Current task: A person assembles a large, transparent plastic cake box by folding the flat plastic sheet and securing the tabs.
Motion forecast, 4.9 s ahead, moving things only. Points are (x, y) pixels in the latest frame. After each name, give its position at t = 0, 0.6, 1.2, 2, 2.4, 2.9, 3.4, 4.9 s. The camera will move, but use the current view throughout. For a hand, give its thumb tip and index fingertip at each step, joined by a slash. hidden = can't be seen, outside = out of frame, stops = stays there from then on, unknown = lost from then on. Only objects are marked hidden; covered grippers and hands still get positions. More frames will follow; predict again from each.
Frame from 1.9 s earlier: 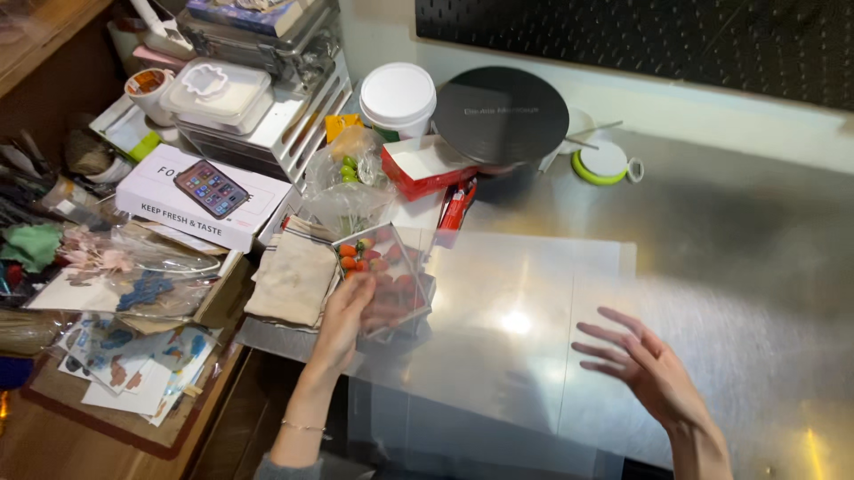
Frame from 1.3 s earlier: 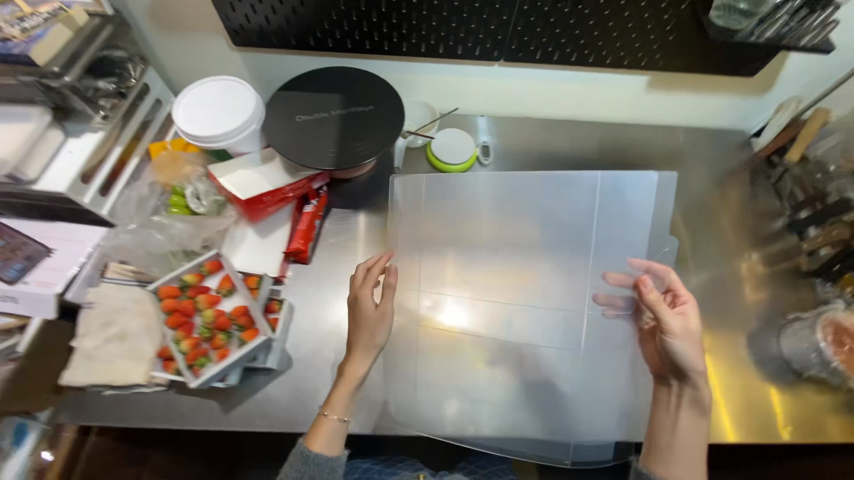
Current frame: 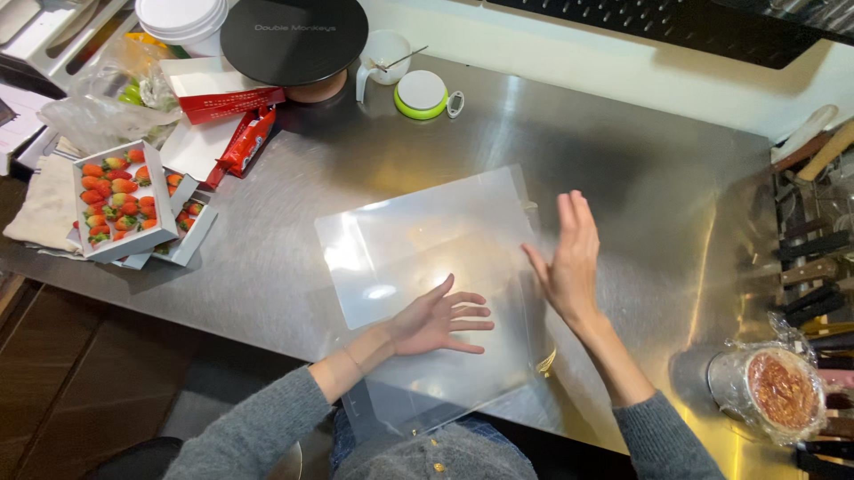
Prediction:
transparent plastic cake box: (434, 300) (435, 277) (487, 261) (430, 280) (432, 275) (447, 280) (481, 244) (510, 260)
left hand: (453, 273)/(487, 302) (407, 216)/(415, 241) (427, 282)/(432, 229) (337, 258)/(367, 256) (323, 266)/(338, 259) (344, 277)/(356, 253) (419, 262)/(409, 225) (424, 363)/(447, 341)
right hand: (526, 242)/(563, 192) (477, 293)/(493, 233) (531, 273)/(547, 231) (542, 284)/(527, 273) (531, 301)/(515, 284) (573, 256)/(539, 255) (659, 281)/(644, 198) (523, 212)/(532, 178)

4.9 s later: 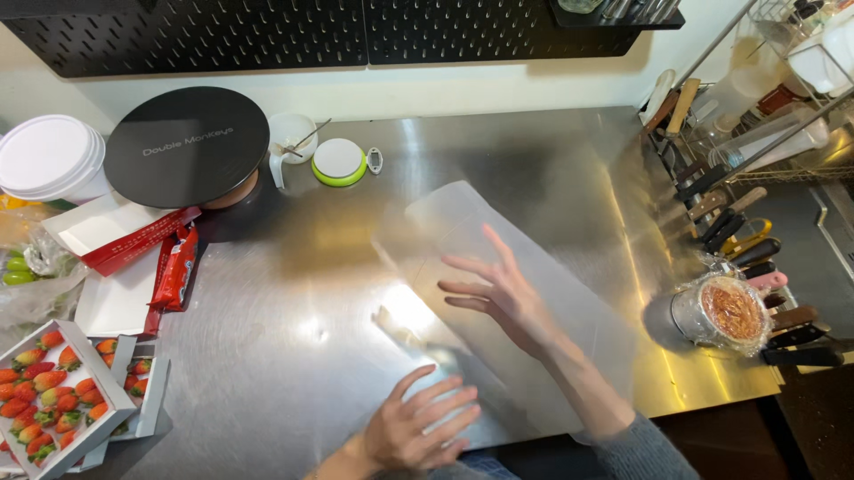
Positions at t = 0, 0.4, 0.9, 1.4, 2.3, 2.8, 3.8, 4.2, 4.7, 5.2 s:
transparent plastic cake box: (500, 313) (467, 360) (509, 338) (493, 343) (421, 359) (407, 351) (384, 377) (383, 373) (376, 354) (384, 342)
left hand: (465, 444)/(477, 413) (470, 429)/(480, 350) (433, 403)/(434, 391) (411, 346)/(415, 321) (378, 321)/(341, 307) (319, 340)/(377, 346) (405, 342)/(393, 309) (383, 341)/(369, 306) (329, 349)/(332, 349) (328, 323)/(327, 293)
right hand: (496, 267)/(484, 227) (424, 340)/(416, 294) (445, 342)/(471, 275) (437, 336)/(412, 317) (549, 339)/(532, 338) (429, 366)/(459, 328) (422, 328)/(439, 298) (422, 325)/(439, 294) (463, 288)/(458, 285) (482, 246)/(469, 245)

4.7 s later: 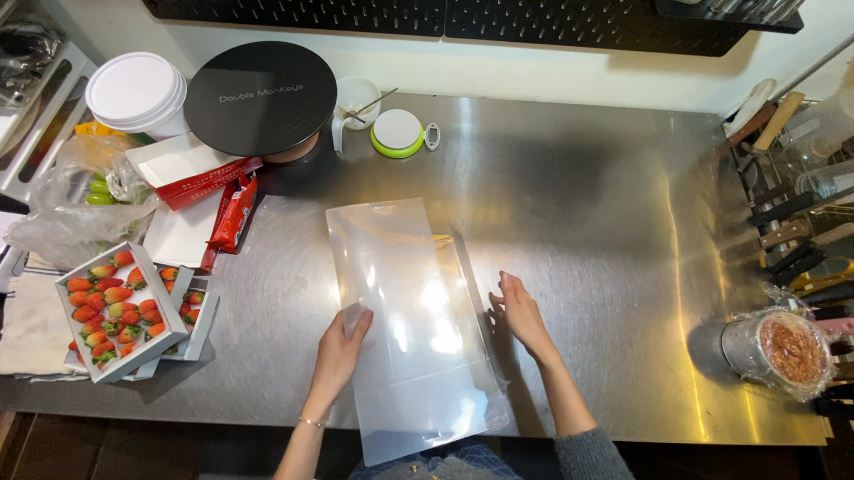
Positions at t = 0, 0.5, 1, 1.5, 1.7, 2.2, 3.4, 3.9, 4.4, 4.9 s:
transparent plastic cake box: (411, 327) (425, 316) (438, 338) (460, 342) (459, 340) (454, 342) (504, 340) (481, 284) (496, 283) (474, 299)
thin clear protective film: hidden hidden hidden hidden hidden hidden (493, 266) (525, 251) (559, 264) (550, 290)
left hand: (368, 314)/(370, 314) (376, 288)/(377, 259) (528, 256)/(528, 248) (510, 255)/(528, 254) (495, 243)/(528, 239) (476, 250)/(512, 231) (492, 329)/(497, 322) (473, 273)/(463, 275) (489, 317)/(473, 321) (487, 347)/(469, 338)
right hand: (506, 277)/(500, 274) (539, 237)/(526, 233) (524, 258)/(506, 263) (521, 265)/(505, 274) (526, 260)/(504, 265) (532, 252)/(508, 255) (522, 184)/(522, 200) (646, 293)/(589, 285) (598, 304)/(594, 264) (586, 296)/(579, 262)

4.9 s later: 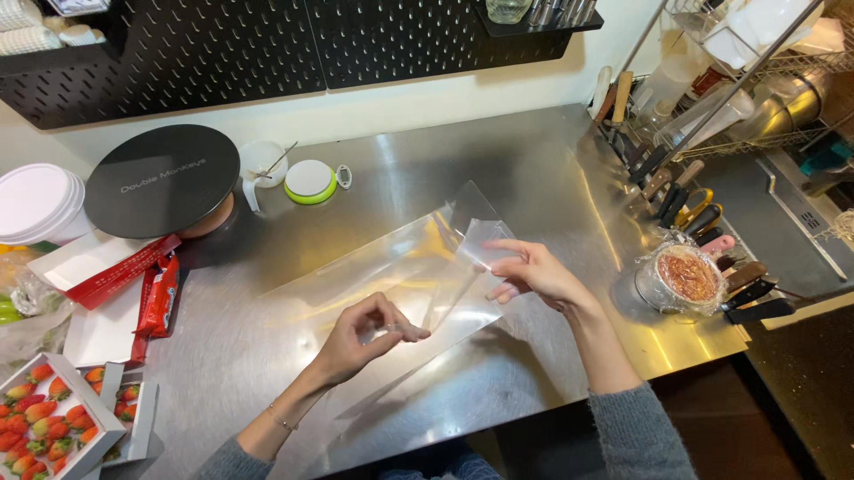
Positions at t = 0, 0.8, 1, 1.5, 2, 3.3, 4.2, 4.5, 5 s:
transparent plastic cake box: (394, 300) (389, 314) (407, 308) (394, 311) (413, 290) (396, 359) (398, 328) (399, 320) (454, 294)
thin clear protective film: (456, 273) (459, 281) (474, 292) (466, 297) (478, 324) (411, 274) (406, 274) (415, 267) (318, 258)
left hand: (407, 336)/(390, 333) (435, 309)/(441, 308) (445, 325)/(453, 322) (469, 314)/(464, 309) (477, 365)/(480, 347) (388, 293)/(399, 288) (410, 246)/(406, 261) (428, 276)/(417, 272) (320, 238)/(322, 239)
right hand: (493, 272)/(482, 245) (485, 262)/(462, 242) (476, 228)/(467, 244) (475, 245)/(468, 243) (505, 230)/(496, 226) (454, 263)/(454, 240) (478, 268)/(461, 262) (452, 280)/(456, 271) (555, 249)/(546, 238)

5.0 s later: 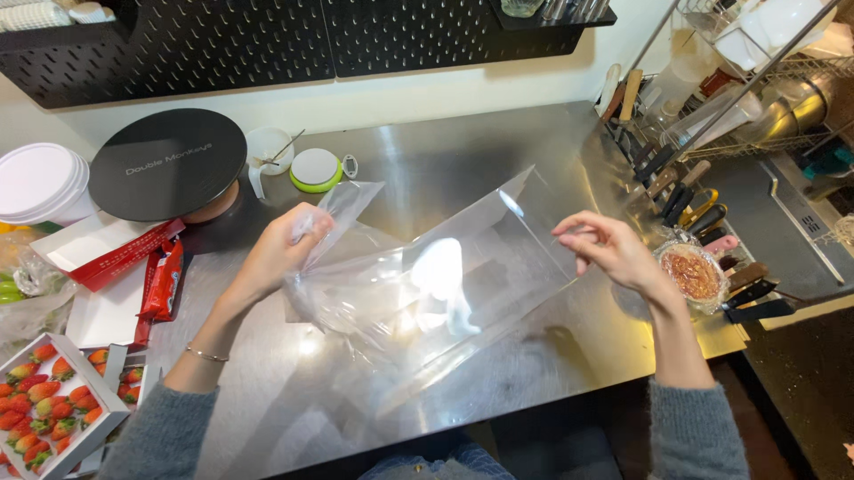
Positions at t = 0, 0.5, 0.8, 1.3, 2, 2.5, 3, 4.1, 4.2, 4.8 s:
transparent plastic cake box: (460, 287) (474, 256) (475, 260) (489, 230) (459, 259) (456, 244) (458, 256) (441, 312) (449, 312) (452, 258)
thin clear protective film: (327, 247) (331, 308) (397, 268) (463, 308) (494, 323) (494, 308) (494, 292) (499, 276) (497, 274) (411, 252)
left hand: (329, 226)/(331, 227) (335, 300)/(339, 292) (405, 270)/(405, 255) (483, 312)/(480, 287) (469, 337)/(492, 292) (482, 298)/(503, 289) (505, 310)/(509, 288) (520, 291)/(516, 278) (524, 293)/(511, 267) (449, 236)/(397, 226)
right hand: (563, 244)/(554, 233) (585, 241)/(577, 239) (550, 209)/(570, 169) (554, 299)/(542, 284) (522, 270)/(525, 249) (533, 231)/(533, 215) (537, 216)/(532, 201) (519, 241)/(504, 246) (521, 238)/(506, 241) (553, 260)/(545, 249)

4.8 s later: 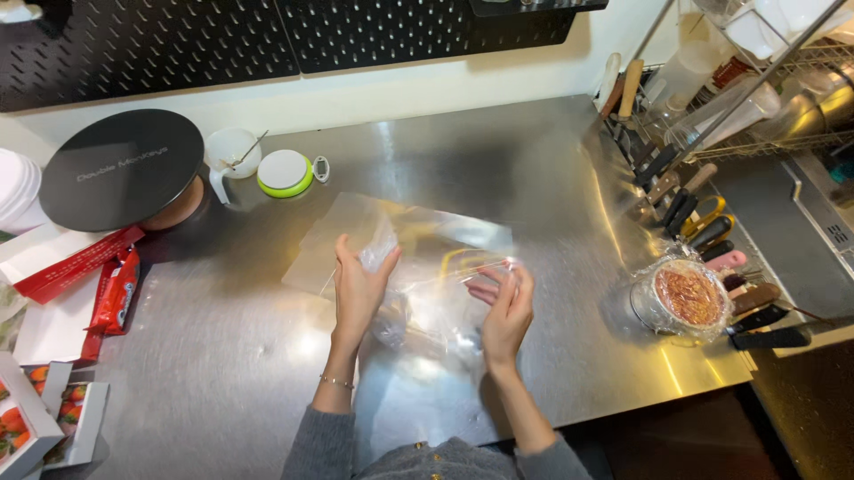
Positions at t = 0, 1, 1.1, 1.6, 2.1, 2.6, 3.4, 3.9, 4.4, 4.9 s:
transparent plastic cake box: (407, 273) (411, 325) (398, 326) (243, 346) (100, 305) stops
thin clear protective film: (380, 260) (418, 267) (408, 264) (260, 231) (17, 355) stops
left hand: (399, 251)/(345, 237) (408, 279)/(412, 287) (414, 289)/(397, 282) (235, 249)/(228, 269) outside outside outside outside outside outside
right hand: (515, 279)/(509, 265) (444, 276)/(452, 207) (428, 271)/(442, 188) (351, 246)/(366, 210) (252, 224)/(254, 200) outside outside outside outside outside

